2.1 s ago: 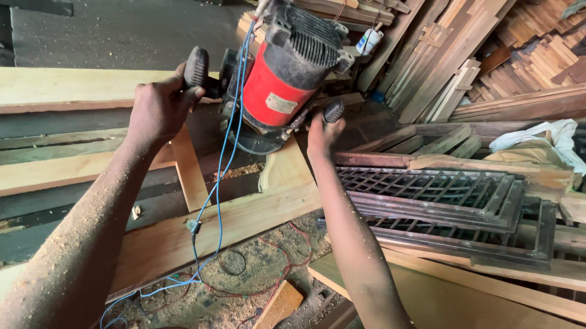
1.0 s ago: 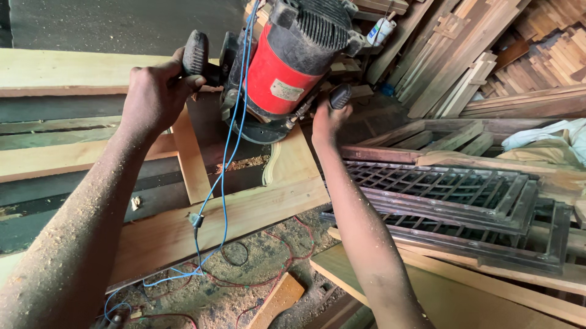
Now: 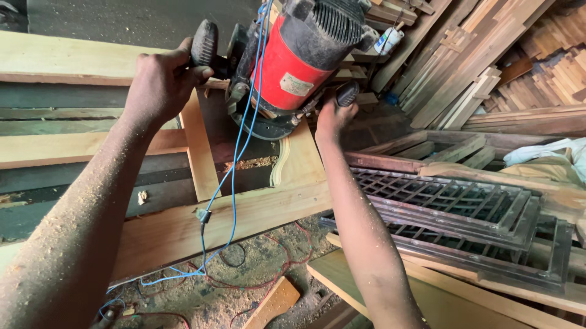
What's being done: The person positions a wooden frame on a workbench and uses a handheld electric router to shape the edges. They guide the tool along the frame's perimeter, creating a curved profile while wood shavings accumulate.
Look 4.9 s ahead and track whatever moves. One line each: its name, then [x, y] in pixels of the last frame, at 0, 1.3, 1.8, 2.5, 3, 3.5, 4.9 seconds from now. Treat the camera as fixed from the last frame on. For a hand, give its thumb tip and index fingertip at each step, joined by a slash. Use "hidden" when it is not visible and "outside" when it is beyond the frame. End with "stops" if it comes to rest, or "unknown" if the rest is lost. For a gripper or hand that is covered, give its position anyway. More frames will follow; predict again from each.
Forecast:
red and black electric router: [289, 66] [283, 52] [282, 51] [292, 69] [306, 83] [307, 93] [304, 112]
left hand: [208, 71]/[193, 57] [200, 57]/[184, 19] [200, 58]/[186, 53] [217, 75]/[198, 67] [227, 91]/[213, 73] [229, 97]/[219, 74] [216, 115]/[220, 90]
right hand: [333, 98]/[344, 91] [324, 82]/[336, 79] [322, 77]/[333, 75] [334, 84]/[345, 84] [344, 96]/[355, 95] [349, 111]/[353, 111] [344, 141]/[351, 139]

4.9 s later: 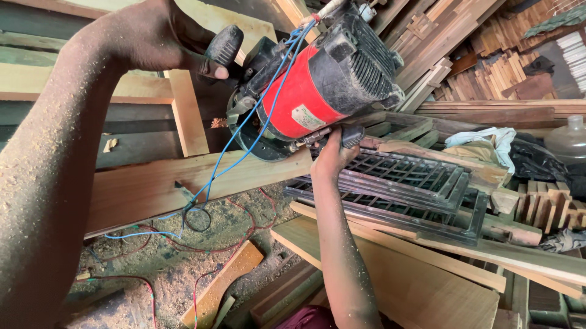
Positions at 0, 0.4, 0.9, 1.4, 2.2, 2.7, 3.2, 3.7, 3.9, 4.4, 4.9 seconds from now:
red and black electric router: [307, 90] [303, 94] [302, 99] [303, 101] [304, 101] [303, 105] [305, 102] [303, 103] [302, 105] [297, 107] [291, 106]
left hand: [218, 82]/[221, 52] [211, 90]/[210, 53] [205, 92]/[217, 61] [205, 96]/[215, 68] [231, 53]/[232, 41] [224, 84]/[215, 57] [231, 86]/[212, 66] [223, 84]/[210, 64] [218, 87]/[215, 67] [211, 95]/[202, 76] [198, 98]/[186, 77]
right hand: [337, 124]/[344, 122] [335, 126]/[344, 125] [335, 132]/[347, 130] [333, 137]/[342, 133] [325, 154]/[333, 152] [332, 143]/[350, 134] [333, 143]/[350, 138] [336, 144]/[351, 142] [336, 145]/[350, 143] [334, 143]/[347, 138] [331, 141]/[343, 139]

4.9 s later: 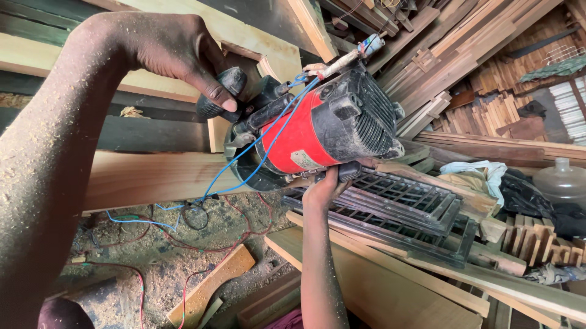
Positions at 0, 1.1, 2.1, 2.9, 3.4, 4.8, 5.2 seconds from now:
red and black electric router: [305, 127] [299, 127] [293, 127] [290, 130] [298, 132] [314, 131] [311, 130]
left hand: [226, 113]/[216, 91] [213, 114]/[207, 87] [202, 106]/[205, 89] [202, 94]/[200, 79] [205, 95]/[206, 76] [230, 100]/[230, 83] [238, 90]/[246, 72]
right hand: [336, 163]/[348, 162] [331, 162]/[342, 160] [327, 162]/[339, 157] [321, 172]/[333, 172] [325, 173]/[336, 167] [338, 172]/[348, 169] [333, 176]/[339, 173]

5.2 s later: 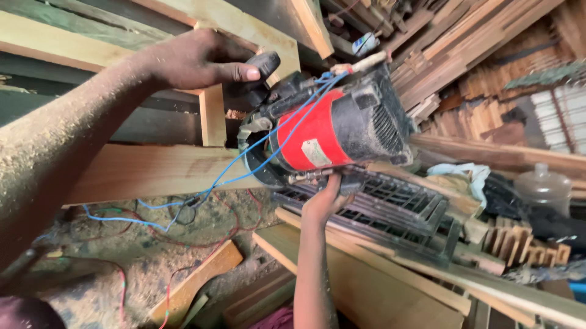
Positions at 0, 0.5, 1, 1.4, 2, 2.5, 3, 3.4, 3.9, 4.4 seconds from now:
red and black electric router: [319, 125] [316, 128] [310, 126] [301, 127] [295, 127] [286, 123] [281, 122] [278, 120] [278, 126] [280, 118]
left hand: [252, 82]/[258, 65] [251, 101]/[255, 72] [234, 104]/[238, 74] [226, 107]/[231, 79] [215, 102]/[213, 77] [195, 96]/[196, 73] [188, 93]/[194, 71] [191, 104]/[188, 81] [200, 147]/[175, 107] [210, 132]/[177, 97]
right hand: [336, 171]/[342, 168] [334, 174]/[342, 172] [332, 169]/[342, 169] [326, 170]/[337, 169] [321, 169]/[333, 170] [313, 167]/[326, 167] [311, 167]/[322, 164] [310, 161]/[323, 156] [322, 140]/[329, 130] [317, 134]/[332, 128]

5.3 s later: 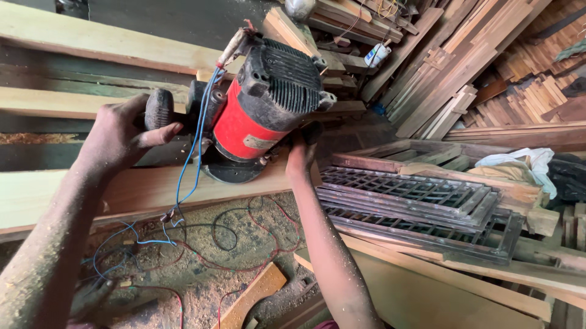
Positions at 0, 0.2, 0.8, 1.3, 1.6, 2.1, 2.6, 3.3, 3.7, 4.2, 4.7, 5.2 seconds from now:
red and black electric router: [254, 115] [252, 114] [255, 109] [253, 105] [252, 101] [250, 98] [248, 98] [252, 91] [248, 90] [252, 84] [249, 82] [250, 79]
left hand: [179, 130]/[157, 115] [178, 132]/[158, 118] [178, 126]/[157, 112] [178, 120]/[155, 107] [175, 120]/[156, 103] [174, 118]/[157, 97] [172, 117]/[157, 93] [174, 110]/[154, 91] [169, 108]/[150, 90] [170, 102]/[151, 85] [173, 101]/[150, 84] [172, 99]/[153, 79]
right hand: [298, 132]/[305, 125] [296, 132]/[300, 128] [296, 127]/[300, 122] [295, 122]/[298, 118] [294, 121]/[297, 117] [293, 118]/[296, 113] [290, 115]/[294, 110] [294, 109]/[303, 104] [290, 108]/[297, 103] [294, 105]/[298, 101] [292, 102]/[295, 101] [291, 99]/[294, 99]

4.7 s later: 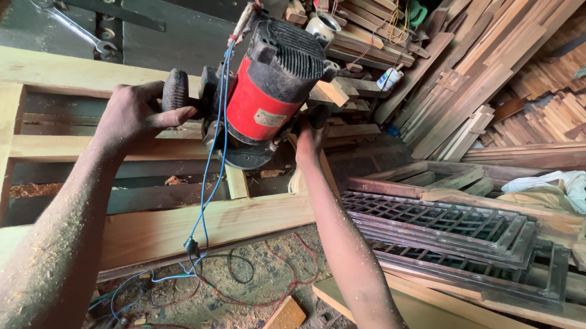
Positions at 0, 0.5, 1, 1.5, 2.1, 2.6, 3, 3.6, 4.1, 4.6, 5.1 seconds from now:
red and black electric router: [263, 97] [263, 95] [261, 93] [264, 98] [263, 94] [255, 95] [250, 98] [252, 97] [252, 93] stops
left hand: [192, 115]/[172, 101] [191, 113]/[174, 96] [190, 113]/[171, 96] [195, 112]/[177, 94] [193, 112]/[170, 91] [191, 113]/[169, 96] [187, 115]/[171, 96] [189, 112]/[171, 93] [188, 109]/[171, 89] [188, 105]/[169, 85] [187, 103]/[169, 86]
right hand: [304, 116]/[306, 115] [303, 113]/[306, 113] [300, 111]/[302, 111] [308, 113]/[310, 109] [304, 110]/[308, 109] [296, 111]/[297, 114] [290, 108]/[294, 112] [290, 106]/[292, 112] [292, 104]/[294, 108] stops

